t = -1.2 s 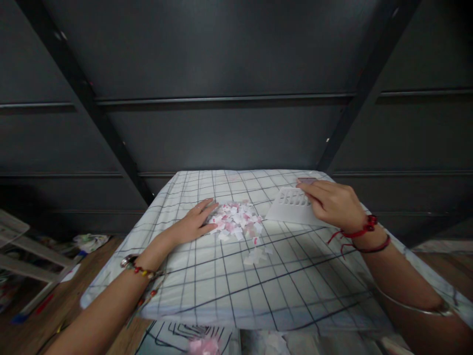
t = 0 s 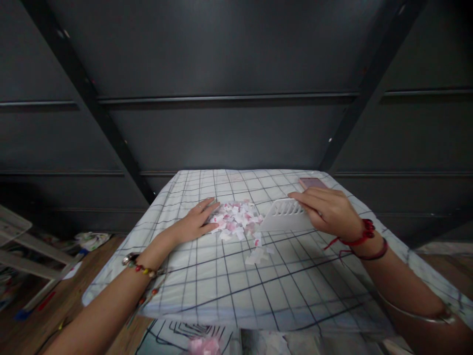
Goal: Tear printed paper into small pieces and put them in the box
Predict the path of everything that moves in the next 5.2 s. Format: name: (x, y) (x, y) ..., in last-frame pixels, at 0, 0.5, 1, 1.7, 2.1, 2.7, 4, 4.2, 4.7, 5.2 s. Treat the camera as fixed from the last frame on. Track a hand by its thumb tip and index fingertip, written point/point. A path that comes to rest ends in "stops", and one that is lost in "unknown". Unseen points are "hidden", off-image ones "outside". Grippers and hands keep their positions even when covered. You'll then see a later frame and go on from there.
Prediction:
white slotted plastic scraper: (287, 215) (286, 221) (285, 217) (281, 223) (278, 223) (275, 225) (270, 220) (271, 225) (278, 228) (268, 219)
right hand: (305, 202)/(290, 200) (300, 205)/(289, 203) (304, 202)/(291, 199) (299, 212)/(285, 208) (301, 211)/(283, 207) (298, 218)/(279, 216) (294, 214)/(274, 208) (295, 218)/(275, 214) (301, 217)/(280, 214) (294, 215)/(274, 212)

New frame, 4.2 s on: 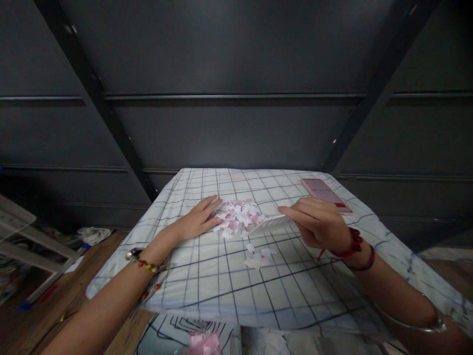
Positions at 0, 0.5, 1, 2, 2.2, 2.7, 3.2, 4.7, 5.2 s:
white slotted plastic scraper: (275, 224) (282, 227) (272, 218) (250, 229) (252, 239) (268, 228) (270, 221) (275, 226) (272, 222)
right hand: (299, 218)/(279, 213) (306, 217)/(285, 213) (299, 215)/(278, 211) (276, 225)/(258, 222) (277, 236)/(260, 231) (292, 230)/(272, 223) (296, 219)/(273, 214) (301, 219)/(280, 215) (296, 219)/(276, 214)

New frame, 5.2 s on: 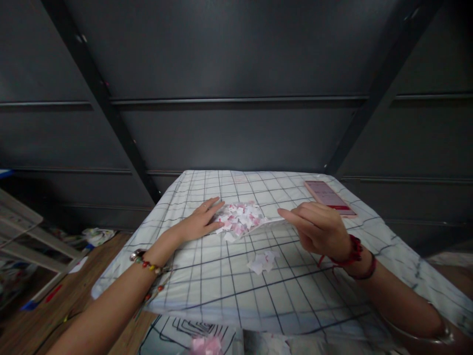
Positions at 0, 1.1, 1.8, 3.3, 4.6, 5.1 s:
right hand: (299, 221)/(279, 216) (299, 224)/(276, 219) (296, 226)/(275, 221) (293, 222)/(274, 221) (292, 223)/(270, 220) (293, 221)/(268, 214)

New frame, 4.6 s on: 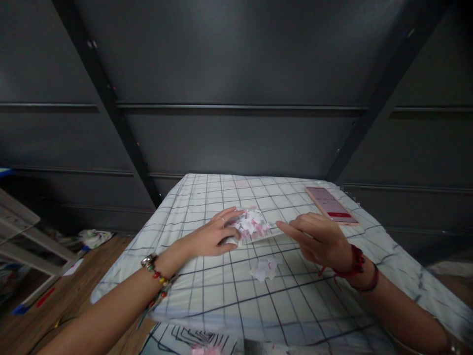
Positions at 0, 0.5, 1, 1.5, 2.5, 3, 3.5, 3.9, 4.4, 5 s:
white slotted plastic scraper: (271, 234) (272, 230) (269, 231) (270, 233) (266, 236) (269, 240) (276, 238) (275, 235) (271, 239) (275, 242)
left hand: (237, 246)/(241, 242) (236, 245)/(238, 250) (236, 246)/(239, 250) (236, 243)/(238, 244) (235, 240)/(237, 240) (235, 240)/(238, 241) (238, 246)/(242, 247) (235, 242)/(242, 240) (231, 234)/(241, 232) (231, 233)/(239, 230)
right hand: (297, 231)/(276, 228) (299, 229)/(274, 222) (297, 231)/(271, 223) (296, 230)/(274, 225) (291, 234)/(273, 232) (296, 238)/(277, 237) (302, 237)/(283, 236) (303, 233)/(282, 230) stops

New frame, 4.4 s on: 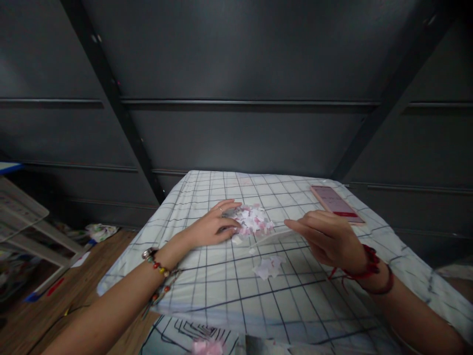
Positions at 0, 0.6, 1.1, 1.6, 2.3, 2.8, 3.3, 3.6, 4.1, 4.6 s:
white slotted plastic scraper: (275, 237) (280, 240) (262, 243) (263, 239) (263, 240) (261, 246) (268, 251) (276, 251) (276, 255) (302, 263)
small bunch of white paper scraps: (269, 267) (269, 267) (269, 267) (269, 267) (269, 267) (269, 267) (269, 267) (269, 267) (269, 267) (281, 281)
left hand: (234, 230)/(244, 229) (234, 230)/(242, 227) (231, 228)/(241, 230) (229, 233)/(244, 243) (216, 225)/(240, 231) (228, 225)/(231, 205) (228, 229)/(224, 203) (230, 237)/(226, 204) (229, 244)/(232, 209) (210, 295)/(219, 246)
right hand: (309, 231)/(285, 225) (309, 233)/(287, 227) (295, 243)/(277, 238) (295, 238)/(275, 235) (295, 241)/(276, 234) (295, 248)/(276, 241) (304, 245)/(283, 241) (306, 242)/(287, 240) (309, 246)/(293, 250) (350, 269)/(315, 254)

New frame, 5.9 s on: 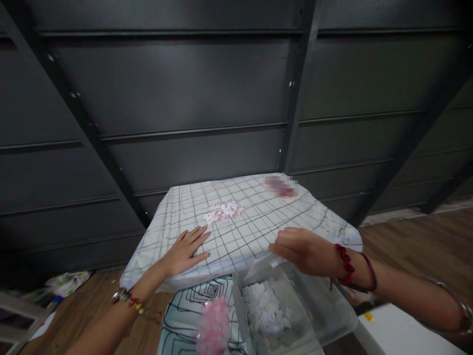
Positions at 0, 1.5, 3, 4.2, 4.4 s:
white slotted plastic scraper: (265, 264) (269, 255) (229, 210) (236, 206) (235, 208)
right hand: (277, 247)/(279, 255) (279, 247)/(285, 255) (244, 200)/(233, 201) (251, 201)/(240, 200) (251, 202)/(239, 202)

